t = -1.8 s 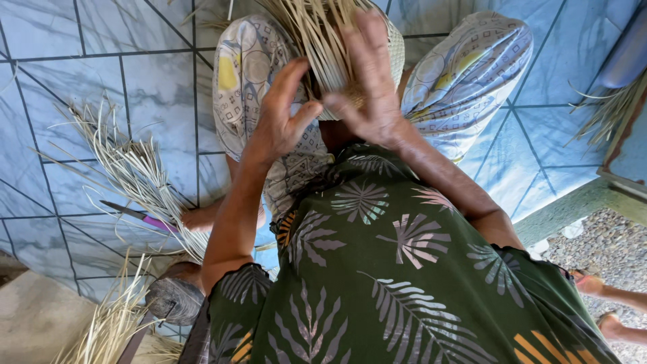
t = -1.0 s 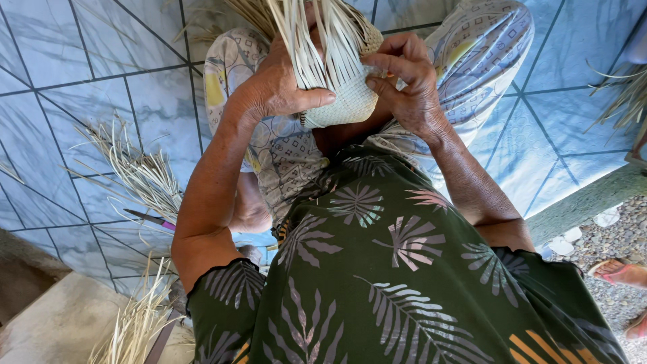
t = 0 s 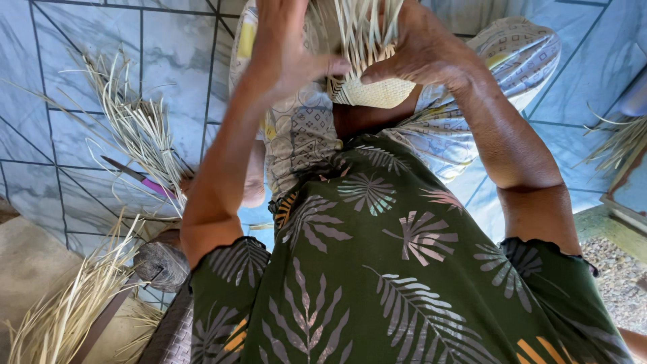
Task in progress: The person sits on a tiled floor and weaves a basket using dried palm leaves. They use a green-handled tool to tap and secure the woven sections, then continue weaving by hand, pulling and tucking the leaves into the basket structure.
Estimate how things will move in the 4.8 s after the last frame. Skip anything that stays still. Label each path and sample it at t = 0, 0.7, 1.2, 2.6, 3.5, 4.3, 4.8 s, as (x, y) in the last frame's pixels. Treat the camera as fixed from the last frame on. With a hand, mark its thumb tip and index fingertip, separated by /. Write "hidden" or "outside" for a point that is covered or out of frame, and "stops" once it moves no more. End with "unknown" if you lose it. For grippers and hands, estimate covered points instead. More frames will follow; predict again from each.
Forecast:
partly woven palm leaf basket: (374, 63) (382, 55) (381, 55) (368, 57) (375, 67) (382, 75) (379, 78)
left hand: (356, 66)/outside (338, 81)/(335, 70) (341, 82)/(341, 69) (341, 66)/(340, 63) (381, 64)/(379, 16) (382, 69)/(384, 50) (405, 65)/(408, 4)
right hand: (365, 79)/(362, 17) (333, 75)/(335, 64) (336, 58)/(341, 52) (350, 76)/(357, 68) (368, 64)/(366, 57) (381, 39)/(377, 45) (392, 46)/(389, 34)

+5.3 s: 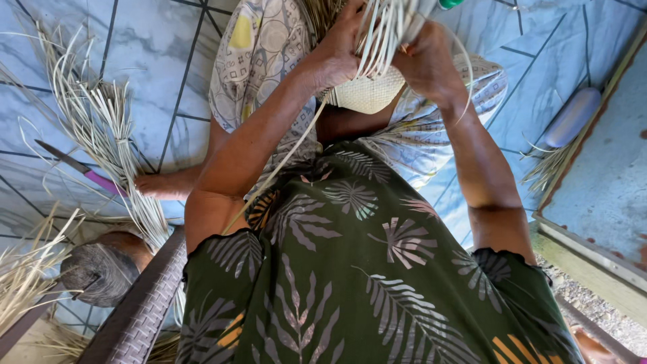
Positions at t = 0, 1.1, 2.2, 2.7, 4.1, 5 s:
partly woven palm leaf basket: (368, 71) (362, 75) (364, 75) (364, 74) (363, 54) (365, 60)
left hand: (387, 67)/(389, 5) (385, 69)/(387, 7) (349, 56)/outside (384, 66)/(378, 23) (320, 26)/outside (353, 12)/outside
right hand: (382, 49)/(377, 52) (384, 71)/(387, 73) (395, 65)/(394, 68) (386, 57)/(388, 55) (326, 54)/(353, 31) (421, 138)/(416, 125)

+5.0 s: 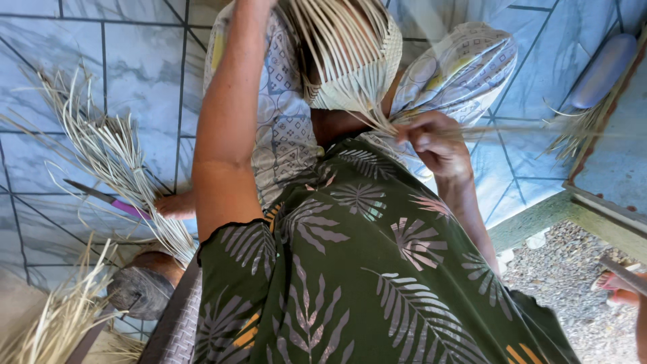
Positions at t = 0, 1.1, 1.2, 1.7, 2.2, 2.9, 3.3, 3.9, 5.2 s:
partly woven palm leaf basket: (352, 63) (357, 66) (358, 66) (363, 71) (355, 72) (359, 62) (357, 64) (355, 70) (365, 69)
left hand: (332, 14)/outside (393, 109)/(380, 77) (391, 103)/(381, 71) (366, 64)/(351, 61) (320, 86)/(309, 91) (194, 12)/(174, 15) (211, 66)/(202, 70) (306, 65)/(307, 67) (366, 75)/(328, 43)
right hand: (419, 139)/(412, 126) (388, 79)/(386, 74) (391, 76)/(391, 79) (383, 77)/(395, 44) (371, 81)/(372, 68) (322, 81)/(313, 30) (319, 77)/(313, 30) (391, 100)/(414, 36) unknown

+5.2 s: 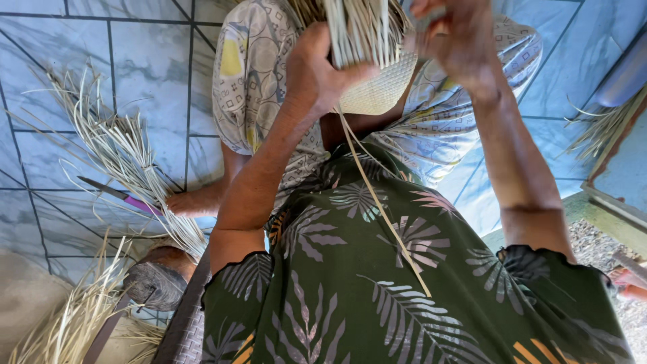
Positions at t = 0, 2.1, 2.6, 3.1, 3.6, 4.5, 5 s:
partly woven palm leaf basket: (374, 66) (367, 74) (367, 75) (367, 75) (367, 75) (362, 77) (360, 78)
left hand: (375, 72)/(335, 38) (343, 81)/(340, 71) (347, 85)/(342, 43) (356, 84)/(347, 31) (354, 84)/(344, 16) (370, 66)/(369, 51) (372, 72)/(365, 32)

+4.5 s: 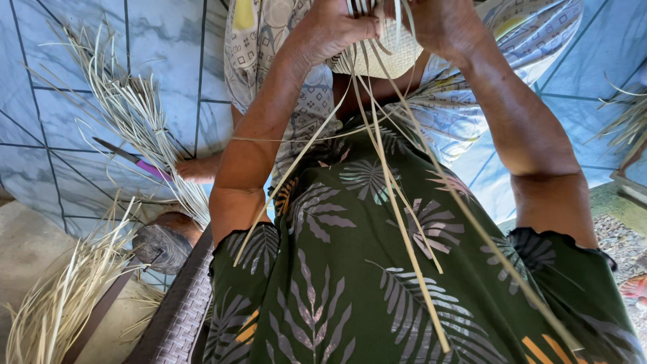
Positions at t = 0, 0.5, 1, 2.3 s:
left hand: (387, 25)/(387, 8) (389, 33)/outside (392, 37)/outside (398, 25)/outside
right hand: (379, 43)/(378, 15) (393, 22)/(387, 14) (394, 12)/(387, 4) (397, 8)/(397, 0)

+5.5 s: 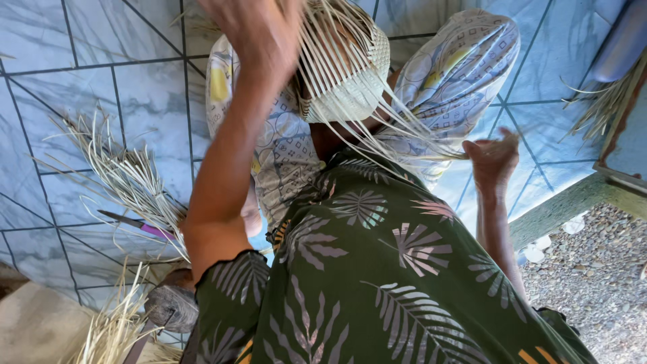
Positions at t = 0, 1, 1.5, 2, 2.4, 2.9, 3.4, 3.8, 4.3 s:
partly woven palm leaf basket: (346, 73) (346, 71) (347, 81) (341, 84) (345, 75) (347, 71) (342, 86) (340, 83) (345, 87)
left hand: (338, 9)/outside (377, 98)/(365, 76) (343, 76)/(328, 78) (310, 98)/(300, 104) (265, 81)/(248, 88) (197, 87)/(197, 90) (211, 83)/(214, 83) (315, 90)/(311, 97) (323, 102)/(313, 89)
right hand: (463, 141)/(507, 125) (379, 71)/(387, 81) (363, 79)/(365, 52) (362, 79)/(359, 74) (310, 91)/(293, 50) (312, 85)/(293, 51) (378, 67)/(381, 31) (335, 113)/(333, 88) (338, 67)/(318, 44)

